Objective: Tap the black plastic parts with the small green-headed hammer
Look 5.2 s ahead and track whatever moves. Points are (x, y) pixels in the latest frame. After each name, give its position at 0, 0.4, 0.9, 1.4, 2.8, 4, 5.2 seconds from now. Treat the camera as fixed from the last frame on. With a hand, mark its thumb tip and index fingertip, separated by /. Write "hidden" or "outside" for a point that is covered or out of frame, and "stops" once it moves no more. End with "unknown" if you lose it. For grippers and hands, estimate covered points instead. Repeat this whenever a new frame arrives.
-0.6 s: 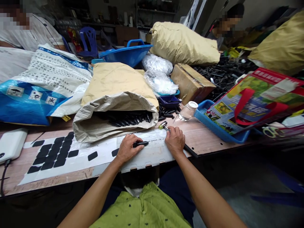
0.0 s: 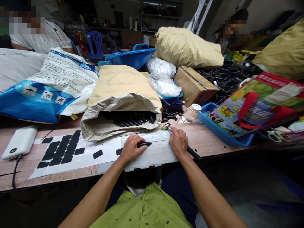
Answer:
small green-headed hammer: (177, 137) (166, 147) (160, 149) (161, 144) (176, 138) (176, 138) (153, 150)
left hand: (146, 146)/(146, 143) (146, 146)/(146, 143) (146, 146)/(146, 143) (146, 146)/(145, 143) (134, 131)/(136, 129) (147, 144)/(147, 141) (147, 145)/(146, 143)
right hand: (172, 133)/(172, 128) (164, 144)/(160, 137) (159, 148)/(155, 140) (161, 144)/(158, 137) (171, 136)/(171, 131) (171, 136)/(171, 131) (155, 147)/(150, 140)

